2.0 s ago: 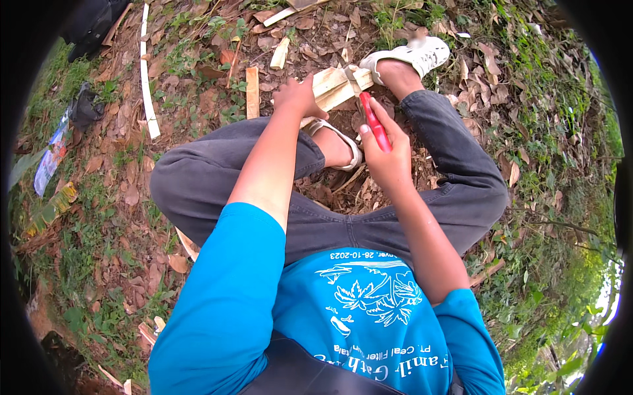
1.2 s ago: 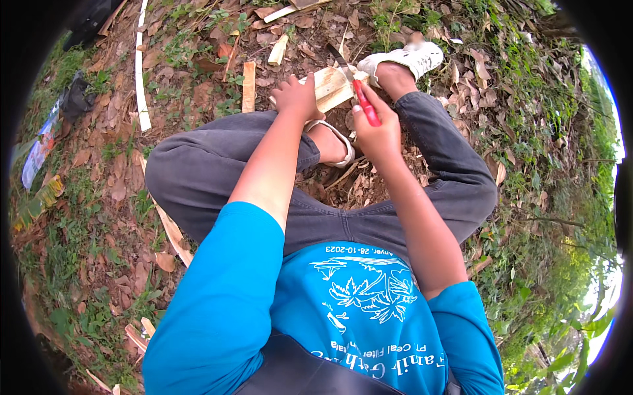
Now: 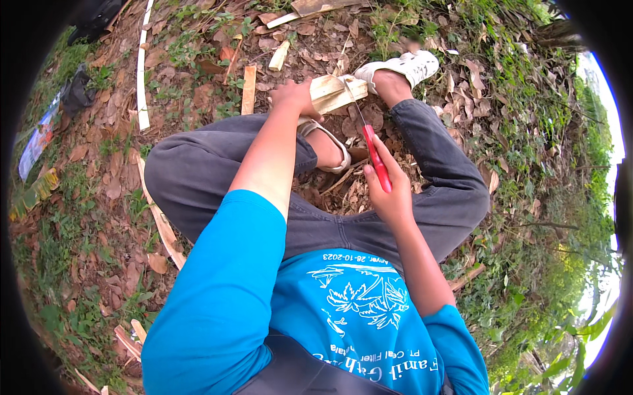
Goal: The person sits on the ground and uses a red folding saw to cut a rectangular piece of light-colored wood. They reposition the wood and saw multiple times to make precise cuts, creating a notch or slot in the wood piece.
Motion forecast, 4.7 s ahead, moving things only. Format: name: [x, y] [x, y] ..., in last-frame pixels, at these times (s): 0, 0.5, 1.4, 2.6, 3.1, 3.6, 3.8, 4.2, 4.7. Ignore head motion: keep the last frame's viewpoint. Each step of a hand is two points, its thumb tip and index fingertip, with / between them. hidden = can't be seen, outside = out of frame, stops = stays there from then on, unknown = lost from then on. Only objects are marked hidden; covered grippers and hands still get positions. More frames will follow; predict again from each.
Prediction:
red-handled hand saw: [366, 126] [383, 146] [426, 157] [383, 133] [379, 125] [387, 131] [397, 145] [390, 131] [392, 120]
left hand: [319, 122]/[308, 78] [321, 125]/[308, 81] [309, 116]/[299, 74] [324, 112]/[292, 88] [329, 111]/[297, 87] stops
right hand: [367, 172]/[376, 141] [398, 190]/[404, 159] [431, 209]/[439, 177] [388, 177]/[401, 148] [389, 169]/[399, 141] [400, 179]/[407, 146] [417, 201]/[424, 165] [410, 173]/[414, 147] [409, 162]/[413, 136]

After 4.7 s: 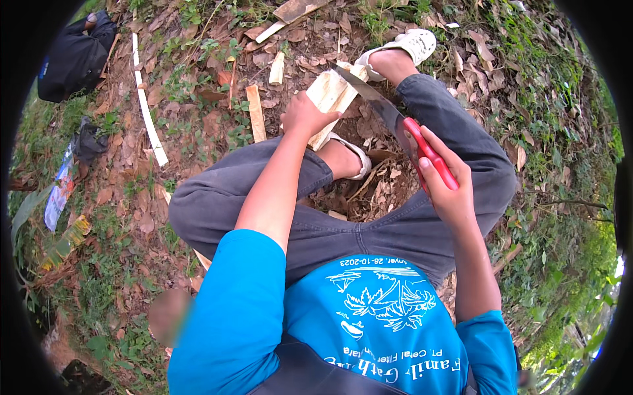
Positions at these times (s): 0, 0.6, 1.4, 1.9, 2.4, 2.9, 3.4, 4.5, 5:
red-handled hand saw: [400, 123] [442, 155] [409, 150] [410, 158] [415, 139] [407, 142] [407, 154] [416, 155] [458, 159]
right hand: [424, 167]/[425, 137] [479, 214]/[481, 177] [433, 199]/[436, 167] [440, 210]/[444, 175] [441, 182]/[443, 150] [438, 188]/[439, 158] [438, 204]/[439, 168] [447, 209]/[450, 174] [488, 222]/[492, 183]

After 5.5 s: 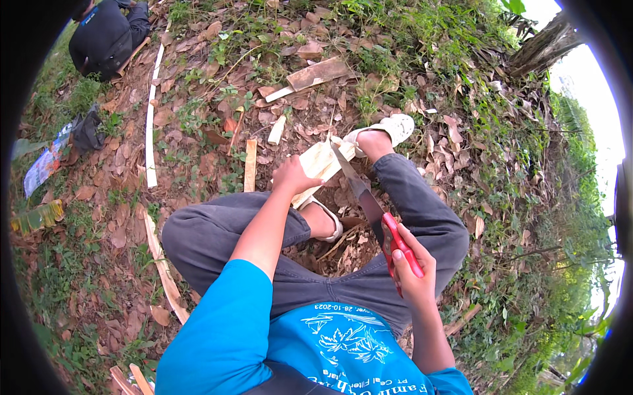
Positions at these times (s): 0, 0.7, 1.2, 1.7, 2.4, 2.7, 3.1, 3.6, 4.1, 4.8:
red-handled hand saw: [377, 215] [374, 209] [383, 218] [378, 202] [367, 191] [373, 202] [403, 236] [419, 214] [418, 224] [401, 219]
notched light wood block: [318, 167] [317, 167] [315, 165] [315, 166] [316, 165] [317, 167] [317, 166] [320, 168] [312, 170] [307, 175]
left hand: [321, 184]/[295, 161] [322, 184]/[294, 161] [320, 181]/[290, 160] [321, 181]/[291, 161] [322, 182]/[294, 160] [322, 184]/[295, 160] [321, 183]/[293, 161] [311, 190]/[299, 153] [297, 183]/[309, 157] [327, 180]/[326, 180]
right hand: [394, 250]/[398, 227] [392, 246]/[397, 220] [402, 256]/[406, 231] [400, 238]/[403, 216] [386, 223]/[390, 200] [389, 232]/[392, 208] [433, 273]/[435, 248] [447, 260]/[447, 236] [439, 259]/[437, 238] [424, 259]/[420, 236]

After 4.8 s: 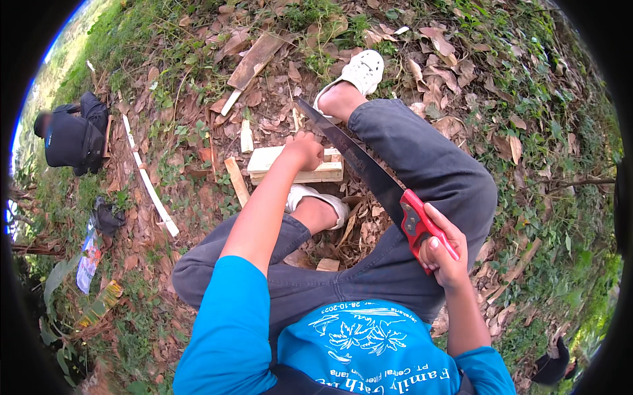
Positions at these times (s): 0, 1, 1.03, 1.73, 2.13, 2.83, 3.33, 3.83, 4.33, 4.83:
red-handled hand saw: [392, 194] [394, 184] [394, 183] [372, 178] [329, 162] [323, 153] [335, 163] [371, 183] [343, 166] [363, 186]
notched light wood block: [295, 165] [305, 145] [306, 143] [308, 137] [318, 143] stops
left hand: [317, 161]/[318, 160] [311, 166]/[301, 122] [312, 164]/[300, 121] [329, 152]/[298, 115] [293, 126]/[287, 127] stops
right hand: [431, 239]/[425, 205] [428, 235]/[425, 198] [428, 235]/[425, 197] [407, 235]/[414, 186] [351, 198]/[351, 164] [346, 185]/[345, 155] [362, 202]/[355, 169] [409, 237]/[411, 197] [374, 206]/[379, 170] [397, 237]/[404, 197]

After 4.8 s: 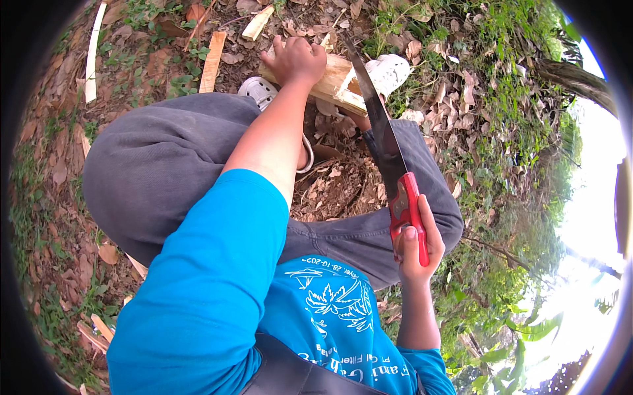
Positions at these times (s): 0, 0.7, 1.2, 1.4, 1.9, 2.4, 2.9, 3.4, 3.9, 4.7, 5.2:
red-handled hand saw: [394, 163] [409, 151] [373, 94] [373, 91] [384, 143] [394, 128] [368, 79] [379, 134] [368, 101] [366, 90] [376, 126]
right hand: [410, 224]/[423, 194] [426, 220]/[432, 190] [388, 135]/[396, 111] [385, 131]/[392, 108] [396, 205]/[408, 177] [411, 190]/[420, 160] [376, 119]/[384, 97] [391, 187]/[403, 160] [373, 148]/[385, 123] [374, 133]/[383, 111] [384, 183]/[398, 154]

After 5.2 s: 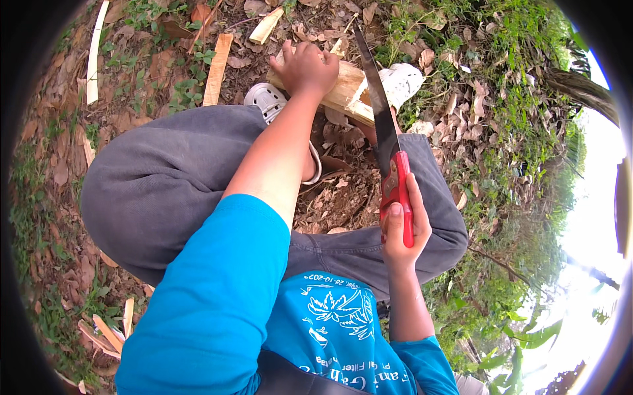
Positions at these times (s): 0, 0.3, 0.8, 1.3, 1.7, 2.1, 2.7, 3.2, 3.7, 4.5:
red-handled hand saw: [389, 143] [377, 111] [391, 160] [388, 139] [388, 113] [390, 119] [384, 133] [391, 105] [383, 123] [385, 139]
left hand: [325, 54]/[316, 54] [327, 52]/[316, 52] [325, 54]/[315, 52] [328, 50]/[316, 50] [333, 49]/[321, 47] [323, 46]/[318, 46] [311, 44]/[292, 36] [313, 48]/[301, 46] [314, 48]/[304, 47] [314, 49]/[307, 49]
right hand: [394, 203]/[409, 173] [377, 161]/[392, 130] [398, 213]/[412, 183] [388, 195]/[403, 165] [391, 163]/[403, 134] [394, 167]/[407, 138] [387, 187]/[401, 159] [406, 152]/[413, 128] [391, 170]/[402, 147] [390, 194]/[403, 168]

